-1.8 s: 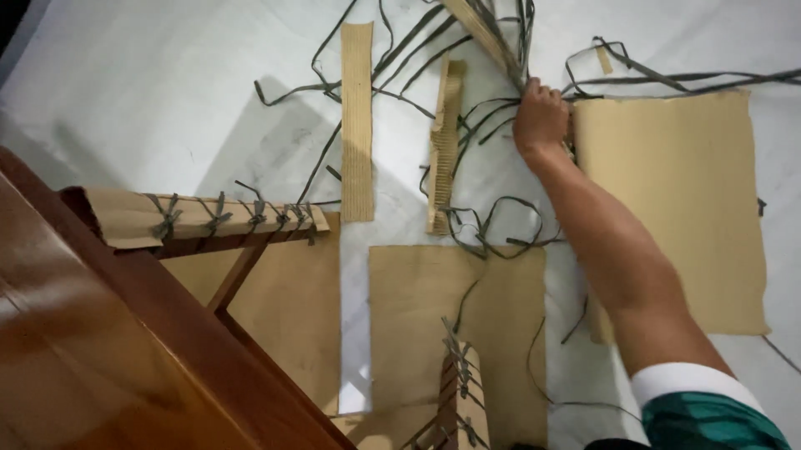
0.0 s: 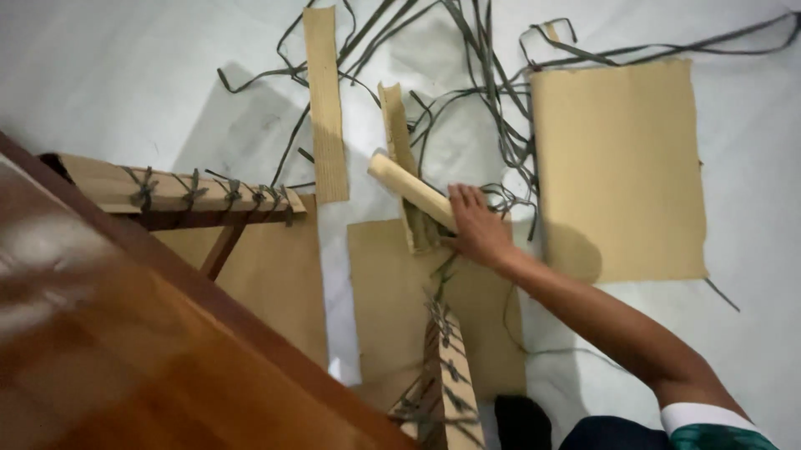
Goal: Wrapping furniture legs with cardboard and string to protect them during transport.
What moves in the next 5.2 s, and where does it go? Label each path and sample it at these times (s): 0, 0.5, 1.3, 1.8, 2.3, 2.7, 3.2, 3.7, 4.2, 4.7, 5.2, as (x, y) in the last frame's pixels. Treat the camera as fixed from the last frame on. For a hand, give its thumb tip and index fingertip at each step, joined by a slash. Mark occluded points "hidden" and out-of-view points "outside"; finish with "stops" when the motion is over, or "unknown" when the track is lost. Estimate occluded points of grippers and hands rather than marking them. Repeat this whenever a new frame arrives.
folded cardboard strip: (419, 194) (493, 141) outside outside outside outside outside outside outside outside outside
bunch of dark strings: (491, 206) (459, 203) outside outside outside (432, 414) (465, 427) outside stops
dark tying string: hidden hidden hidden hidden hidden hidden hidden hidden hidden (420, 397) (431, 369)
right hand: (445, 237)/(451, 186) (467, 161)/(475, 156) outside outside outside (457, 415)/(457, 381) (446, 420)/(449, 391) outside outside (419, 395)/(427, 393) (429, 375)/(437, 369)

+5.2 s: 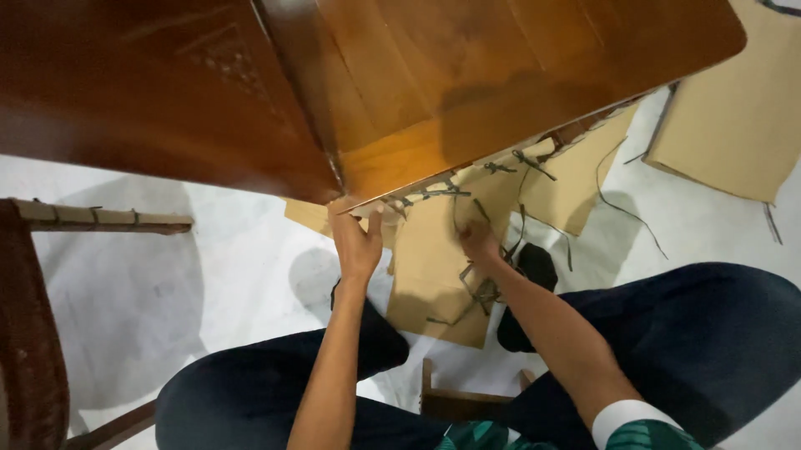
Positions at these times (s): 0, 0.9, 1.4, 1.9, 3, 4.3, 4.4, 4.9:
folded cardboard strip: (376, 219) (351, 208) (345, 210) (349, 209) (355, 205) stops
dark tying string: (461, 231) (400, 198) (389, 184) (388, 193) (361, 195) (369, 207) stops
left hand: (380, 212)/(363, 194) (375, 195)/(335, 172) (367, 201)/(336, 170) (362, 210)/(333, 164) (342, 198)/(334, 187) (355, 205)/(367, 215) (357, 206)/(367, 218) (364, 200)/(371, 220)
right hand: (458, 234)/(464, 235) (388, 168)/(394, 172) (391, 173)/(402, 165) (389, 176)/(389, 191) (388, 198)/(393, 172) (383, 216)/(379, 216) (383, 214)/(379, 217) (380, 217)/(377, 224)

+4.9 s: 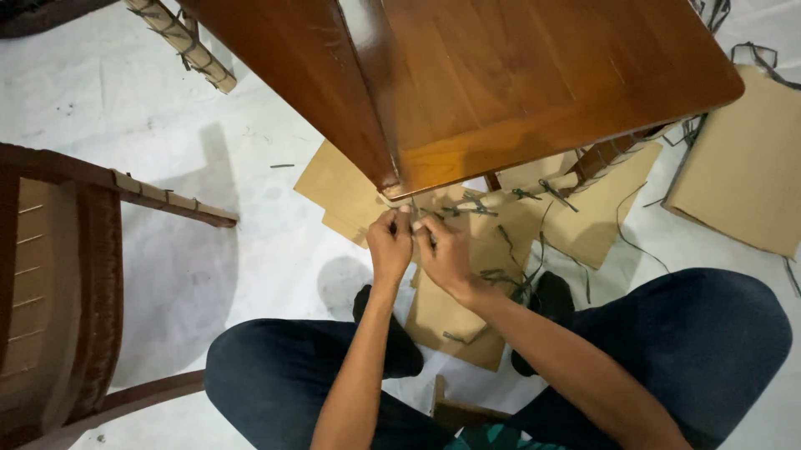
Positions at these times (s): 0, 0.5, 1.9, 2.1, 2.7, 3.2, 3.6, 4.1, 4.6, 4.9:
left hand: (404, 211)/(408, 229) (413, 218)/(418, 221) (409, 225)/(407, 212) (414, 222)/(409, 214) (407, 210)/(405, 221) (407, 212)/(403, 225) (399, 220)/(395, 220) (389, 211)/(385, 215) (380, 212)/(375, 219) (381, 211)/(374, 217)
right hand: (418, 226)/(415, 232) (414, 234)/(412, 243) (417, 218)/(412, 210) (415, 211)/(410, 204) (413, 212)/(409, 218) (411, 207)/(415, 211) (427, 206)/(430, 201) (443, 198)/(446, 196) (450, 189)/(462, 189) (428, 213)/(434, 195)

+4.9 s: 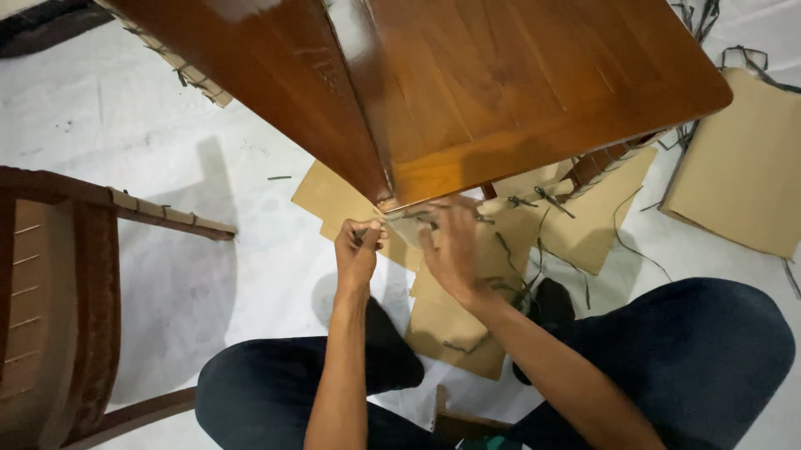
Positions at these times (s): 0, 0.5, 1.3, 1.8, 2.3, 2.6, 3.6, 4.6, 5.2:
left hand: (378, 223)/(371, 229) (374, 225)/(369, 230) (391, 223)/(389, 223) (392, 223)/(394, 221) (393, 220)/(396, 224) (394, 222)/(395, 225) (394, 229)/(383, 224) (379, 226)/(378, 224) (381, 223)/(376, 219)
right hand: (425, 225)/(432, 207) (415, 218)/(408, 209) (417, 209)/(422, 210) (406, 234)/(398, 234) (400, 235)/(397, 235) (396, 238)/(396, 242) (400, 219)/(408, 229) (411, 216)/(404, 220) (482, 214)/(476, 220)

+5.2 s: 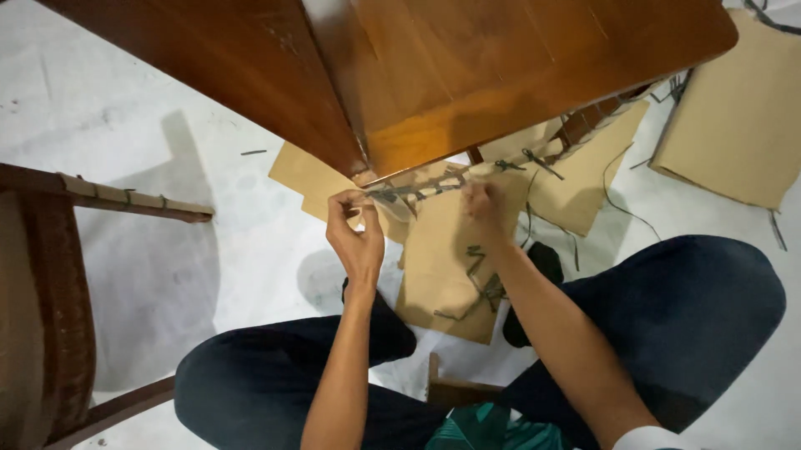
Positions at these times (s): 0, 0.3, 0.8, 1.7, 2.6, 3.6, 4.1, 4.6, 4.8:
dark tying string: hidden (476, 248) (485, 249) (356, 191) (391, 228) (369, 222) (378, 225) (393, 220) (388, 215)
left hand: (367, 199)/(362, 195) (361, 204)/(351, 195) (355, 210)/(344, 201) (372, 206)/(364, 180) (376, 232)/(374, 237) (391, 234)/(391, 235) (374, 225)/(379, 212) (387, 210)/(387, 224) (383, 212)/(387, 217)
right hand: (476, 183)/(470, 189) (476, 246)/(478, 253) (484, 244)/(498, 235) (427, 176)/(435, 183) (412, 224)/(397, 218) (386, 222)/(378, 218) (385, 223)/(377, 220) (399, 216)/(394, 218) (393, 218)/(389, 216)

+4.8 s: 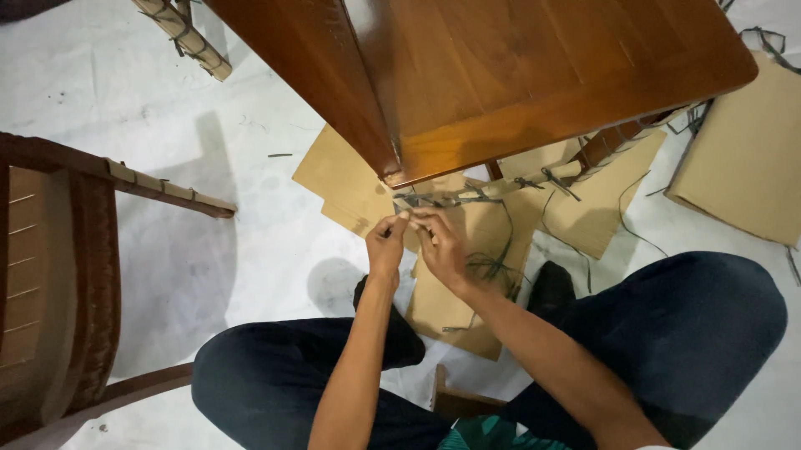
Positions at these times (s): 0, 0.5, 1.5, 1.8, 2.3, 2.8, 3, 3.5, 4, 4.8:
left hand: (405, 216)/(408, 222) (381, 212)/(382, 218) (383, 212)/(380, 220) (396, 219)/(400, 221) (404, 217)/(407, 215) (400, 217)/(405, 219) (401, 217)/(404, 216) (404, 220)/(401, 217) (407, 218)/(399, 219) (397, 217)/(396, 217)
right hand: (416, 223)/(413, 221) (443, 202)/(439, 206) (421, 211)/(423, 214) (423, 210)/(423, 214) (419, 221)/(412, 222) (409, 225)/(406, 229) (408, 224)/(409, 227) (415, 218)/(410, 223) (413, 210)/(413, 221) (423, 207)/(418, 218)

